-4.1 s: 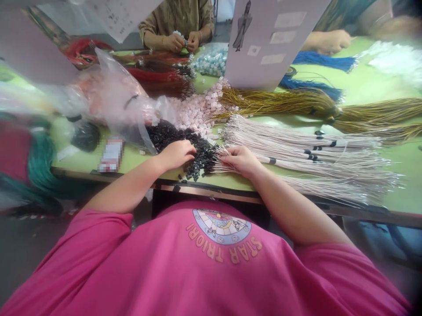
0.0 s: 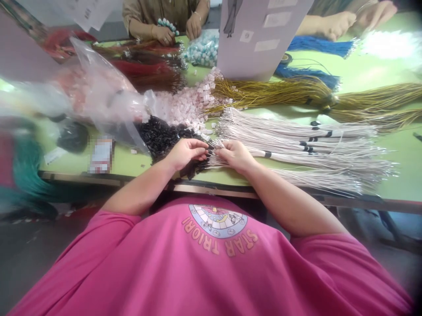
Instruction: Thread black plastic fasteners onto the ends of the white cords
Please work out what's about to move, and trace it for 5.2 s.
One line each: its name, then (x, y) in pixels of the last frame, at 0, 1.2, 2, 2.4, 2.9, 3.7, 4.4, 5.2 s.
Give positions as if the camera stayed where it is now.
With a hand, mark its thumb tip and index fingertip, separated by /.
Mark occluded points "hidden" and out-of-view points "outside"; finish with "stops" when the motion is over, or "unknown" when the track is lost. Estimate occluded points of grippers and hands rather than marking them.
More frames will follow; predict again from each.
black plastic fastener: hidden hidden (203, 152) (210, 148) (211, 153) (214, 153) hidden hidden
left hand: (207, 150)/(207, 147) (187, 165)/(187, 164) (203, 155)/(202, 155) (212, 154)/(208, 148) (211, 156)/(211, 153) (212, 155)/(215, 155) (185, 176)/(184, 174) (208, 153)/(208, 151)

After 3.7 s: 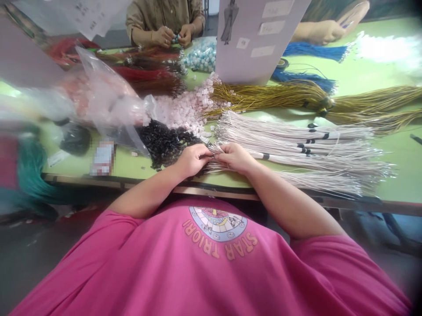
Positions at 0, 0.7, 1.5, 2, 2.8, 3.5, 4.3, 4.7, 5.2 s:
left hand: (211, 158)/(213, 157) (184, 178)/(183, 176) (206, 155)/(206, 154) (208, 157)/(208, 155) (199, 158)/(202, 154) (186, 174)/(187, 173) (205, 156)/(202, 153) (205, 155)/(203, 152) (208, 158)/(207, 155)

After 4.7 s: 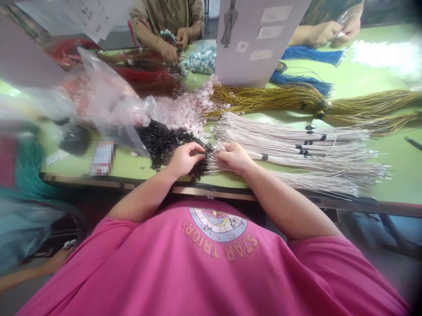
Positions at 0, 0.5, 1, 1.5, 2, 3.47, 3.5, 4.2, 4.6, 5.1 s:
left hand: (205, 156)/(203, 153) (207, 158)/(207, 155) (208, 158)/(208, 156) (210, 159)/(209, 157) (211, 159)/(208, 156) (182, 168)/(186, 166) (184, 166)/(187, 163) (206, 157)/(206, 155) stops

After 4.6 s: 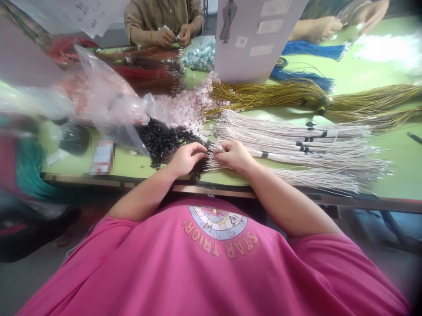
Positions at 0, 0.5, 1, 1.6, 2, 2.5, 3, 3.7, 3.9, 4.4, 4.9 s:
left hand: (206, 155)/(206, 153) (207, 156)/(206, 154) (206, 155)/(207, 153) (208, 157)/(209, 155) (197, 158)/(200, 154) (173, 144)/(172, 145) (206, 155)/(205, 152) (205, 155)/(206, 152) (208, 158)/(209, 156) (182, 147)/(187, 144) (175, 147)/(177, 146)

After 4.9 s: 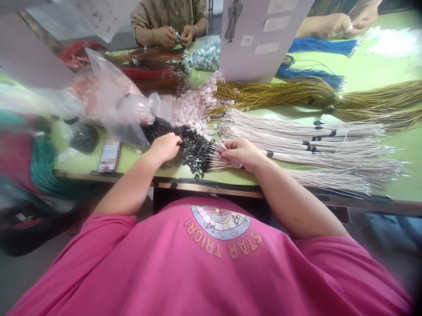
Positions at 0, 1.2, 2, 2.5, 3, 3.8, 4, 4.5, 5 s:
left hand: (179, 146)/(181, 145) (194, 149)/(193, 152) (210, 150)/(209, 148) (210, 148)/(211, 147) (212, 153)/(212, 150) (181, 142)/(184, 141) (184, 145)/(182, 143) (189, 142)/(191, 140) (212, 149)/(212, 150)

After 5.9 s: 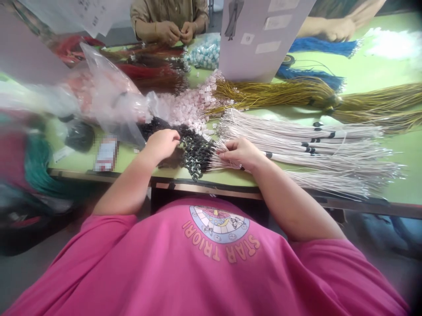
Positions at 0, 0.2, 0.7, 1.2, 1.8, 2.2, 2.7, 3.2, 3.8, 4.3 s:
left hand: (183, 143)/(184, 142) (182, 142)/(179, 141) (180, 142)/(183, 140) (208, 150)/(208, 148) (212, 152)/(210, 149) (213, 152)/(211, 149) (213, 155)/(213, 152) (183, 143)/(186, 141) (191, 143)/(193, 143) (213, 152)/(213, 152)

